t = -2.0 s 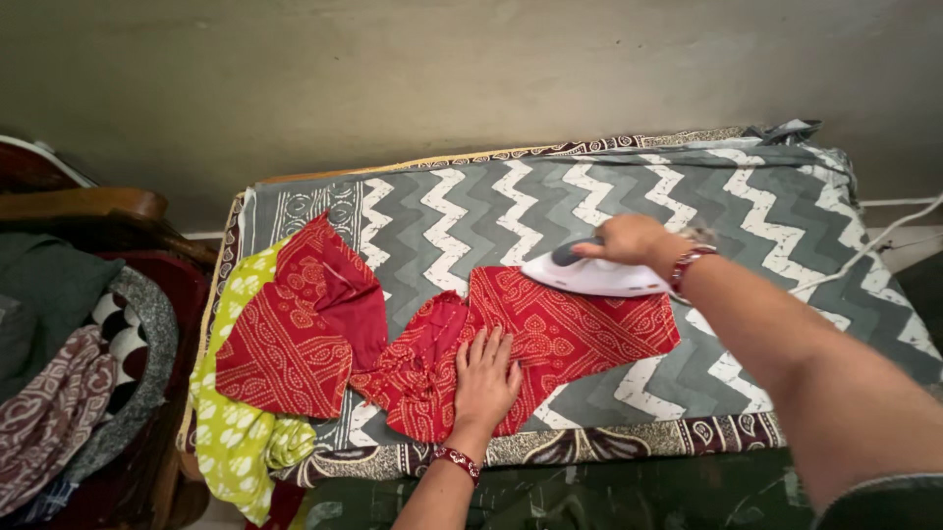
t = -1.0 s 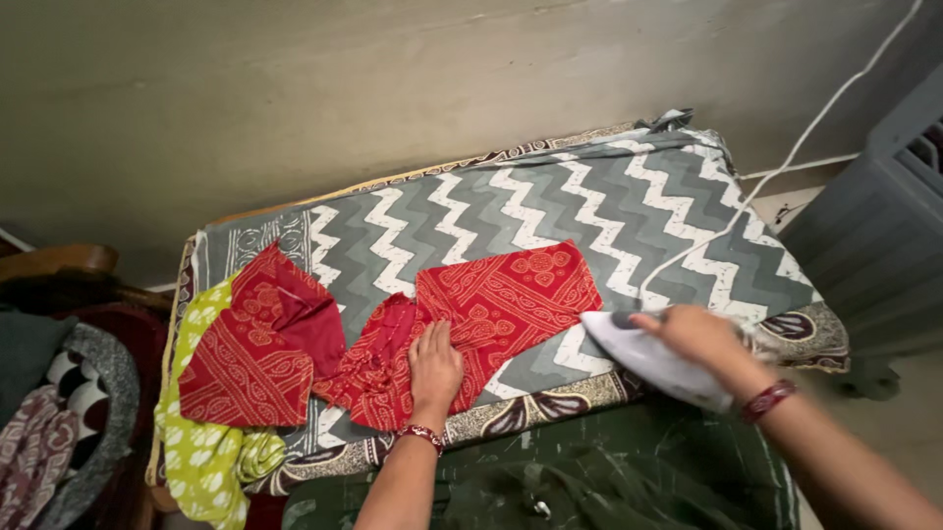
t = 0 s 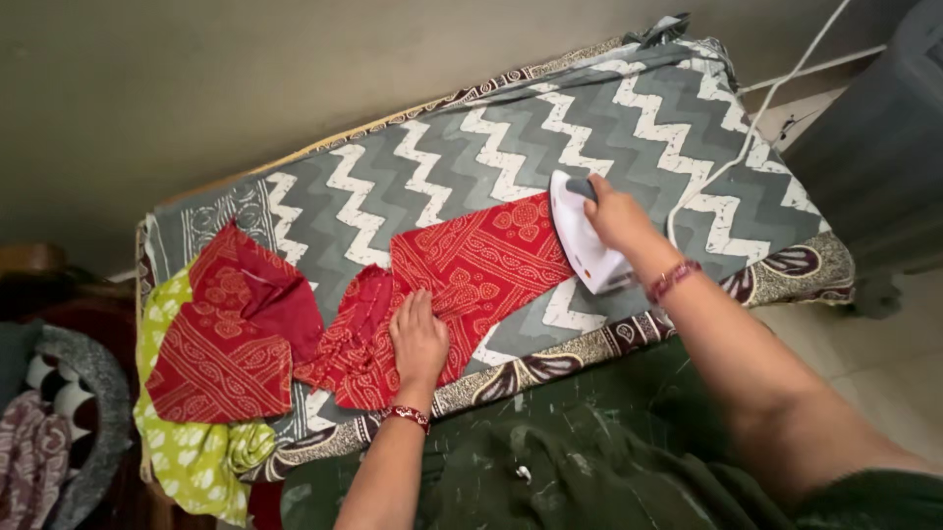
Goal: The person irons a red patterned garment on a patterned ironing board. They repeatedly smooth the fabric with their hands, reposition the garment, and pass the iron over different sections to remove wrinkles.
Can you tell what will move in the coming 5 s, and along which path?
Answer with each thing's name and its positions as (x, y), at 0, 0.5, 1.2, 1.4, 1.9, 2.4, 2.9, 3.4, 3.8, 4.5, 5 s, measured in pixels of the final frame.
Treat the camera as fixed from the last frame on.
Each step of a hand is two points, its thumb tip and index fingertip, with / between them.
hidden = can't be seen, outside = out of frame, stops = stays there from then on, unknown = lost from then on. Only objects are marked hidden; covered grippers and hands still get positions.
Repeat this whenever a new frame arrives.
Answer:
white and grey electric iron: (589, 236) (547, 299) (688, 268) (772, 145) (670, 108) (654, 125) (654, 125) (654, 125) (654, 125) (635, 135) (501, 255)
red patterned blouse: (364, 324) (364, 324) (364, 324) (364, 324) (364, 324) (395, 319) (363, 347) (414, 356) (432, 327) (411, 333) (411, 333)
left hand: (433, 317)/(425, 293) (439, 319)/(431, 298) (479, 272)/(467, 262) (547, 267)/(522, 230) (545, 281)/(520, 241) (399, 263)/(367, 254) (415, 294)/(420, 277) (422, 264)/(424, 252) (474, 227)/(470, 222) (477, 307)/(476, 282) (473, 317)/(468, 303)
right hand: (586, 204)/(592, 177) (541, 270)/(541, 238) (682, 237)/(691, 205) (775, 160)/(818, 119) (657, 158)/(671, 143) (669, 194)/(691, 179) (488, 271)/(470, 226) (621, 318)/(608, 300) (653, 275)/(652, 254) (640, 153)/(654, 138) (492, 236)/(479, 209)

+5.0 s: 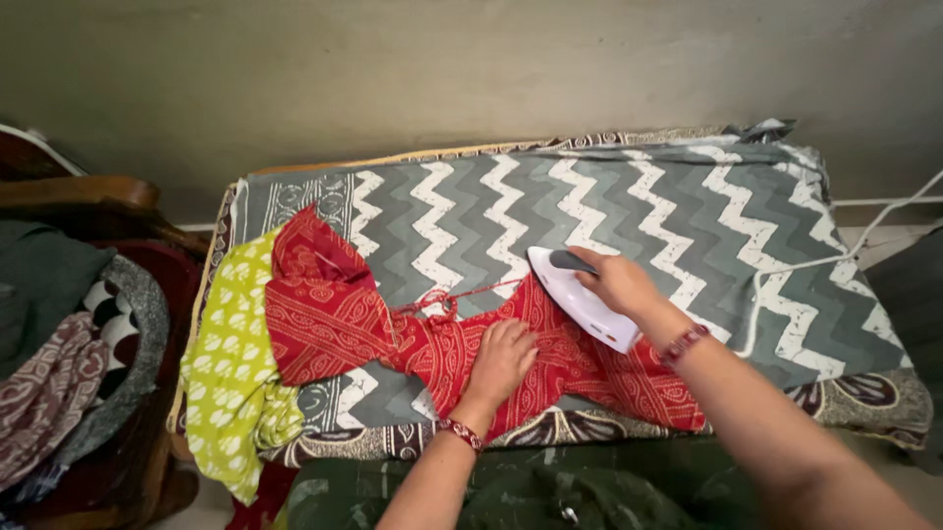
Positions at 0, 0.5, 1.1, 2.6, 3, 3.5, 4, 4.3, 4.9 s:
white and grey electric iron: (585, 297) (575, 298) (578, 337) (584, 338) (780, 339) (785, 183) (770, 190) (776, 232) (776, 232)
red patterned blouse: (461, 350) (461, 350) (461, 350) (461, 350) (461, 350) (461, 350) (461, 350) (492, 357) (501, 349)
left hand: (534, 350)/(533, 335) (527, 344)/(523, 342) (524, 339)/(518, 339) (515, 338)/(506, 327) (515, 338)/(506, 326) (517, 338)/(506, 319) (517, 340)/(509, 326) (503, 328)/(506, 328) (491, 390)/(438, 354)
right hand: (577, 277)/(570, 248) (565, 271)/(560, 242) (571, 321)/(550, 287) (562, 321)/(547, 287) (743, 293)/(712, 290) (742, 218)/(774, 200) (739, 238)/(781, 219) (627, 389)/(646, 342) (505, 447)/(506, 371)

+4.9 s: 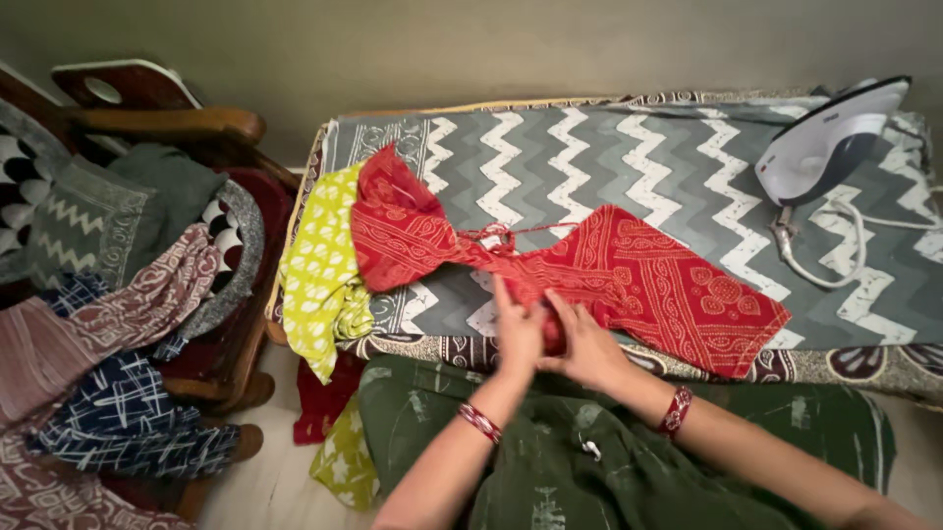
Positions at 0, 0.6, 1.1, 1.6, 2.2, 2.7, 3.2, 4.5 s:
red patterned blouse: (553, 275) (599, 286) (640, 268) (597, 269) (625, 253) (645, 196) (661, 189) (540, 196)
left hand: (539, 310)/(494, 272) (536, 271)/(537, 262) (549, 268)/(553, 248) (379, 210)/(366, 197) (564, 279)/(571, 245) (467, 222)/(421, 172) (429, 207)/(433, 179) (423, 261)/(425, 250)
right hand: (545, 360)/(555, 295) (689, 262)/(715, 257) (732, 236)/(768, 219) (844, 209)/(844, 192) (815, 176)/(806, 156) (838, 147)/(825, 126) (836, 117)/(834, 78) (684, 194)/(677, 189)

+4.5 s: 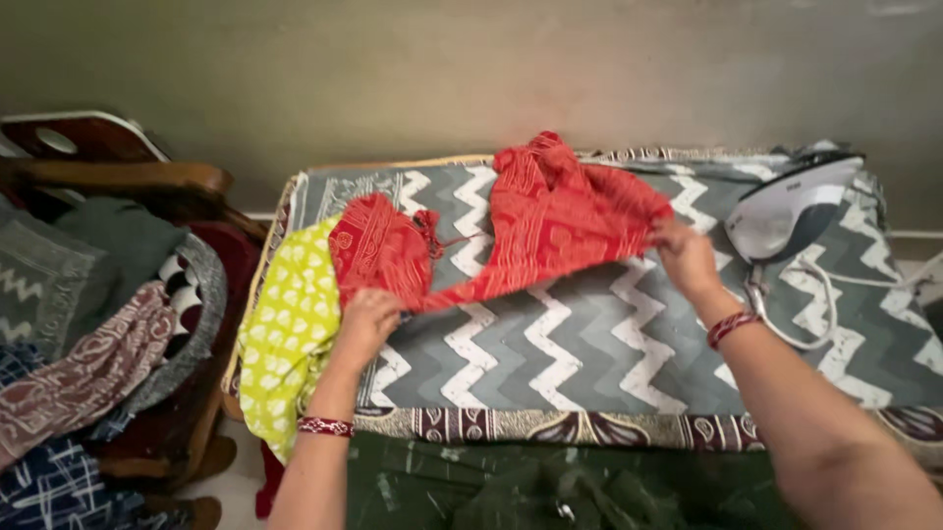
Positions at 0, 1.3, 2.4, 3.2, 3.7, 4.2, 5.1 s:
white and grey electric iron: (788, 211) (788, 211) (604, 329) (600, 404) (576, 403) (586, 389) (617, 297)
red patterned blouse: (516, 243) (542, 278) (542, 278) (545, 276) (543, 277) (544, 272) (538, 265)
left hand: (396, 316)/(398, 304) (601, 384)/(608, 341) (521, 349)/(519, 335) (519, 342)/(514, 343) (517, 337)/(512, 340) (511, 288)/(505, 279) (504, 244)/(501, 241)
right hand: (657, 242)/(650, 237) (769, 243)/(825, 230) (597, 304)/(593, 271) (611, 393)/(596, 349) (583, 385)/(563, 345) (593, 375)/(572, 338) (624, 317)/(628, 280)

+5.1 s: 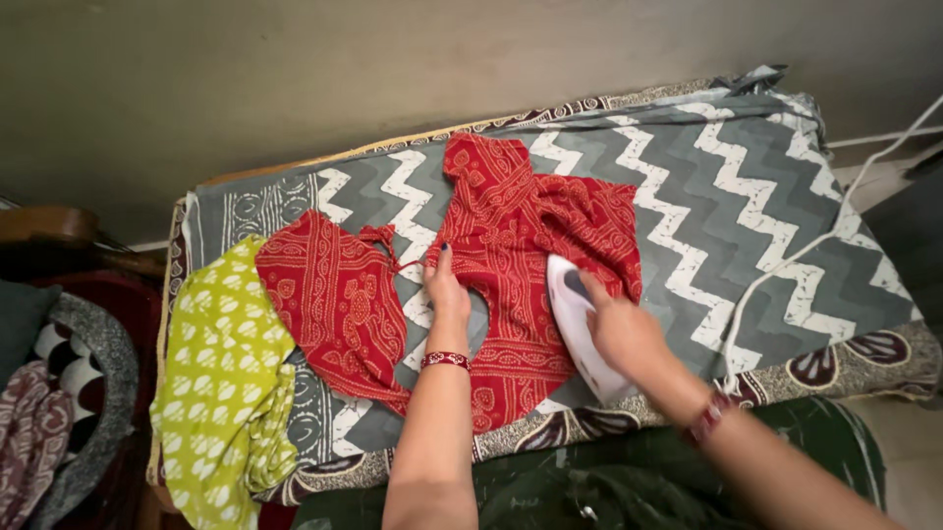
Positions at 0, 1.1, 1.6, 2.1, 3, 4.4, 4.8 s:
white and grey electric iron: (586, 327) (552, 311) (511, 282) (530, 365) (569, 385) (525, 380) (529, 369)
red patterned blouse: (486, 265) (477, 264) (464, 237) (464, 237) (490, 281) (488, 274) (490, 271)
left hand: (444, 248)/(440, 243) (442, 251)/(431, 230) (430, 257)/(419, 241) (464, 367)/(460, 363) (481, 291)/(475, 284) (441, 253)/(439, 245) (441, 251)/(434, 236)
right hand: (589, 314)/(586, 271) (554, 299)/(532, 264) (510, 272)/(479, 245) (531, 353)/(501, 315) (578, 378)/(557, 332) (532, 373)/(509, 332) (532, 362)/(514, 320)

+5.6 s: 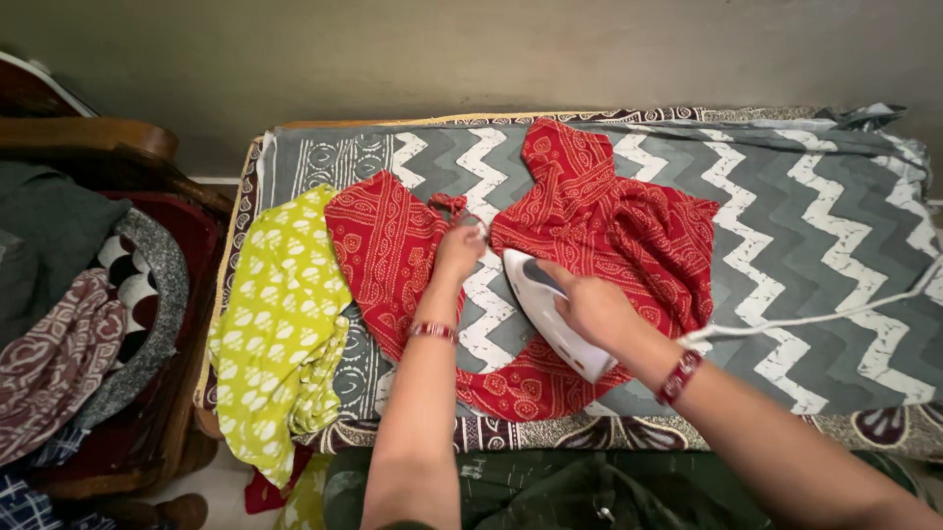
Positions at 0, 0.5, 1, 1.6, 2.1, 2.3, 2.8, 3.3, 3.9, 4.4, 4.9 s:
white and grey electric iron: (557, 312) (589, 320) (628, 327) (674, 377) (676, 386) (712, 441) (643, 430) (646, 426) (722, 460) (846, 366) (887, 347)
red patterned blouse: (545, 236) (545, 236) (545, 236) (545, 236) (545, 236) (545, 236) (545, 236) (545, 236) (545, 236) (545, 236) (539, 257)
left hand: (482, 243)/(479, 231) (510, 311)/(498, 277) (542, 375)/(522, 310) (537, 376)/(517, 308) (537, 381)/(519, 309) (536, 382)/(520, 315) (569, 431)/(562, 410) (564, 427)/(558, 416) (571, 424)/(566, 409) (558, 419)/(567, 406) (582, 419)/(584, 407)
right hand: (561, 303)/(543, 260) (593, 302)/(579, 261) (625, 299)/(617, 258) (671, 355)/(663, 307) (666, 362)/(653, 311) (706, 418)/(694, 362) (630, 399)/(606, 355) (636, 387)/(613, 343) (708, 423)/(683, 374) (846, 335)/(862, 297) (613, 396)/(606, 367)

